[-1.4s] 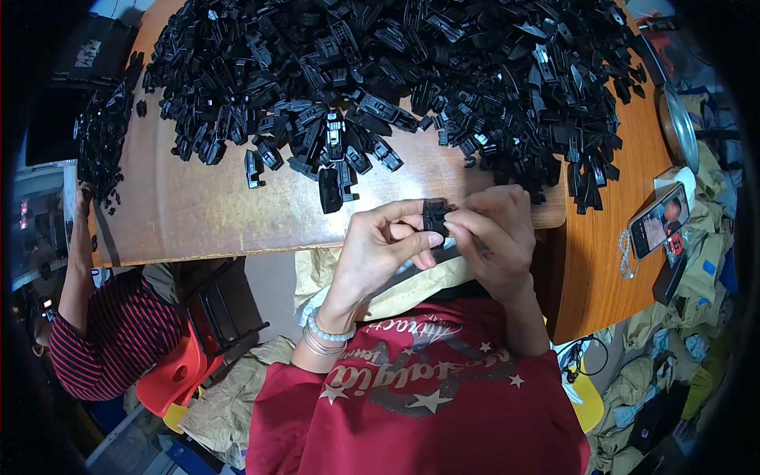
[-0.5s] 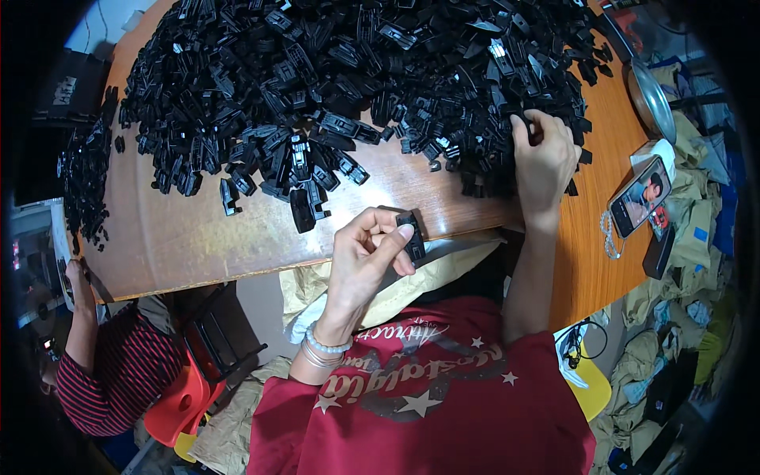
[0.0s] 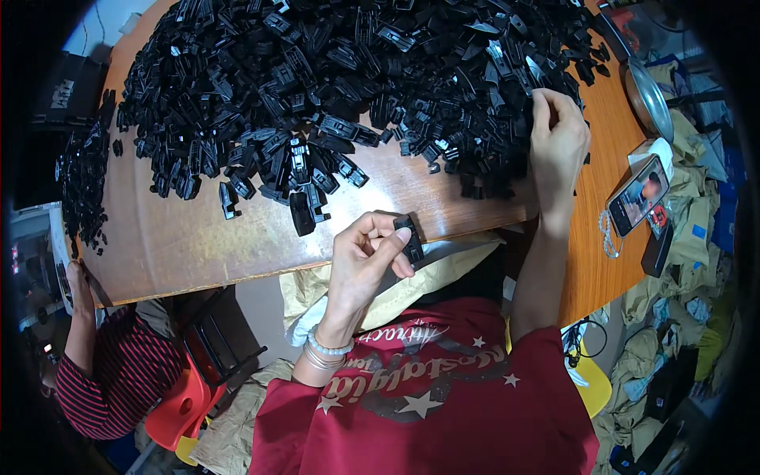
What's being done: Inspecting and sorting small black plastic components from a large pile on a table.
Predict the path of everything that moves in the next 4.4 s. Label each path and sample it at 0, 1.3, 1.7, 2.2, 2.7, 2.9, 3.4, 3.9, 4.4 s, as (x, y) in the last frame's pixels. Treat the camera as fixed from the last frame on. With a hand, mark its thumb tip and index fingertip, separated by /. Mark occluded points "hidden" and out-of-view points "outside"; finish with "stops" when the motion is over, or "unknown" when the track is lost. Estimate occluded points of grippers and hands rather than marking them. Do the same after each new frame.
black plastic buckle base: (408, 237) (398, 219) (407, 263) (406, 248) (406, 267) (388, 260) hidden hidden hidden
black plastic buckle base: (302, 213) (302, 213) (302, 213) (302, 213) (302, 213) (303, 207) (328, 225) (398, 244) (404, 247)
black tapered plastic cover: hidden (437, 221) (440, 260) (438, 245) (424, 265) hidden hidden hidden hidden
left hand: (405, 231)/(406, 228) (392, 216)/(395, 206) (375, 268)/(403, 247) (374, 247)/(403, 237) (336, 246)/(336, 238) (309, 220)/(296, 218) (341, 235)/(317, 240) (407, 249)/(406, 225) (415, 257)/(416, 239)
right hand: (535, 96)/(534, 99) (436, 238)/(440, 210) (453, 265)/(448, 245) (442, 251)/(432, 225) (432, 277)/(419, 257) (425, 271)/(416, 259) (478, 198)/(474, 184) (452, 191)/(455, 180) (423, 245)/(430, 236)

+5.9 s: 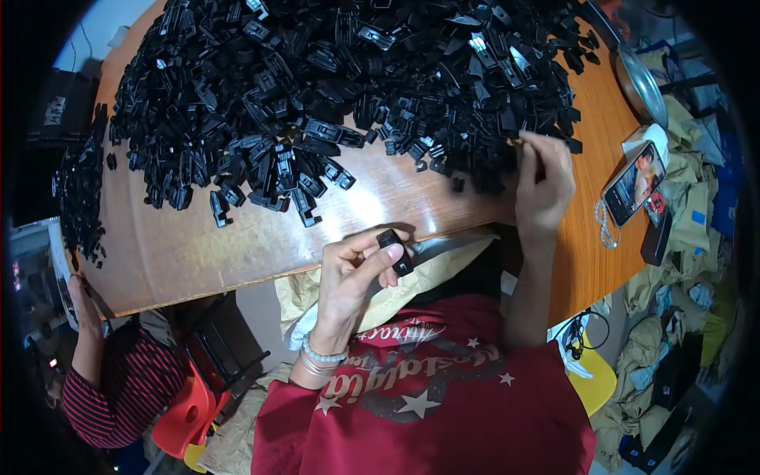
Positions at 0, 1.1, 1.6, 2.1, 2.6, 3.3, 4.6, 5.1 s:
black plastic buckle base: (395, 252) (391, 238) (384, 228) (391, 253) (392, 267) hidden hidden hidden
black plastic buckle base: (305, 208) (305, 208) (305, 208) (305, 208) (305, 208) (308, 212) (394, 261) (390, 259)
black tapered plastic cover: hidden (543, 133) (428, 226) (426, 249) (417, 261) hidden hidden hidden
left hand: (397, 248)/(404, 237) (388, 234)/(392, 212) (376, 221)/(386, 209) (374, 256)/(394, 229) (366, 260)/(405, 245) (333, 218)/(303, 197) (394, 267)/(397, 239) (389, 251)/(397, 237)
right hand: (527, 151)/(521, 137) (527, 144)/(538, 123) (434, 245)/(435, 217) (433, 260)/(433, 233) (420, 265)/(405, 238) (445, 241)/(443, 232) (417, 253)/(419, 244) (439, 236)/(432, 226)

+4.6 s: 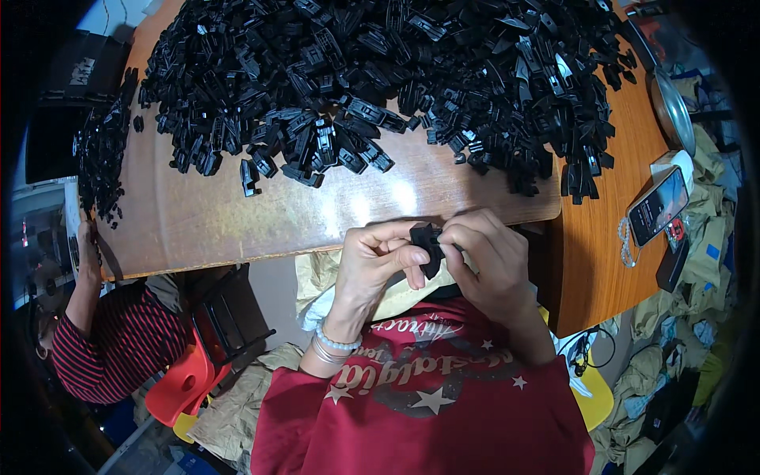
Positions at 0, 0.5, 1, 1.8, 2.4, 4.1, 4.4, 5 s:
black plastic buckle base: (426, 248) (420, 247) (427, 238) (423, 222) (426, 213) (437, 248) hidden hidden
black plastic buckle base: (378, 158) (378, 158) (378, 158) (378, 158) (378, 158) (378, 158) (380, 160) (406, 185)
black tapered plastic cover: hidden hidden hidden (445, 229) (473, 219) (460, 248) hidden hidden
left hand: (422, 255)/(427, 228) (419, 239)/(427, 226) (414, 229)/(429, 219) (409, 226)/(415, 202) (405, 204)/(416, 197) (414, 233)/(422, 224) (361, 177)/(367, 144) (400, 206)/(389, 187)
right hand: (447, 245)/(451, 235) (471, 230)/(465, 219) (553, 135)/(554, 126) (442, 246)/(449, 215) (474, 239)/(481, 205) (467, 255)/(457, 230) (469, 225)/(468, 215) (463, 194)/(467, 184)

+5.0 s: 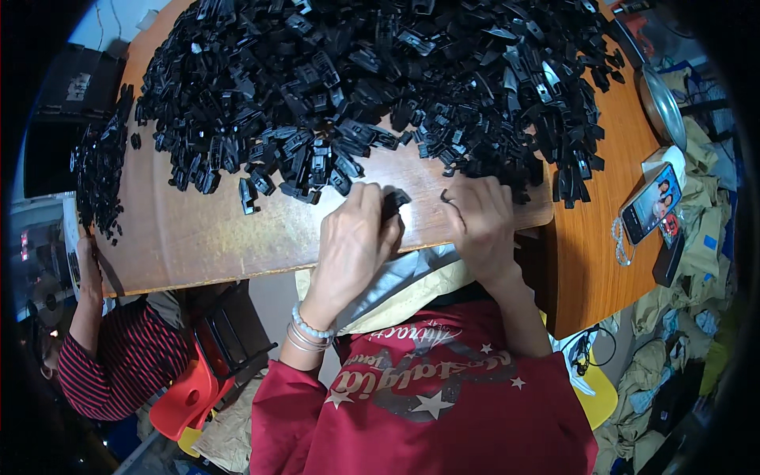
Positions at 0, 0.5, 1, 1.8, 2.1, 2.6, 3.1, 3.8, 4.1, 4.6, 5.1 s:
black plastic buckle base: (393, 201) (372, 208) (379, 235) (411, 249) (411, 252) (413, 253) (411, 258) (409, 246) (403, 243) stops
left hand: (389, 222)/(377, 204) (375, 222)/(366, 202) (378, 238)/(370, 228) (415, 261)/(410, 221) (417, 265)/(414, 227) (419, 264)/(415, 230) (410, 256)/(414, 230) (403, 247)/(407, 224) (396, 241)/(400, 222) stops
right hand: (449, 206)/(453, 196) (429, 213)/(427, 202) (434, 210)/(439, 200) (436, 245)/(433, 239) (427, 247)/(424, 242) (430, 246)/(430, 241) (432, 251)/(427, 245) (556, 172)/(566, 168) (558, 176)/(565, 168) (556, 179)/(569, 168) (560, 177)/(576, 170)

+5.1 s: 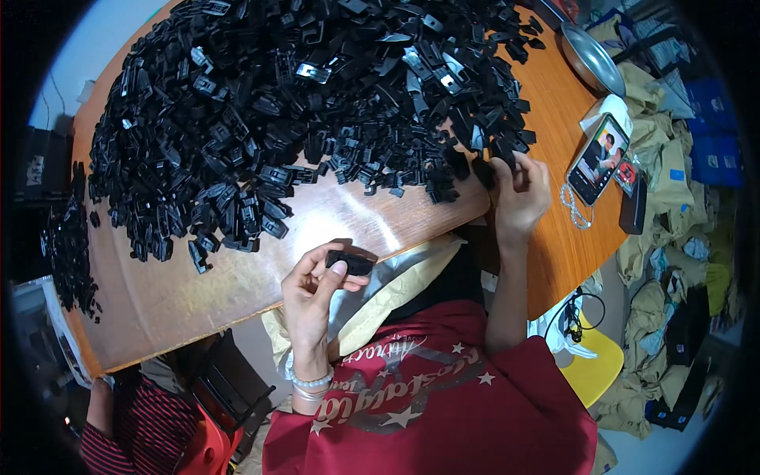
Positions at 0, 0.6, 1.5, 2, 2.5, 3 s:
black plastic buckle base: (349, 264) (348, 260) (348, 267) (364, 271) (357, 257) (360, 274)
black tapered plastic cover: hidden (521, 138) (520, 147) (426, 201) (393, 250) (388, 270)
black tapered plastic cover: (506, 154) (499, 164) (509, 173) stops
left hand: (341, 264)/(343, 244) (341, 264)/(341, 244) (336, 267)/(337, 249) (349, 271)/(357, 253) (341, 251)/(352, 241) (353, 286)/(358, 255)
right hand: (498, 163)/(513, 151) (525, 162)/(523, 154) (518, 158)/(528, 142) (431, 221)/(431, 191) (405, 269)/(399, 236) (403, 274)/(393, 250)

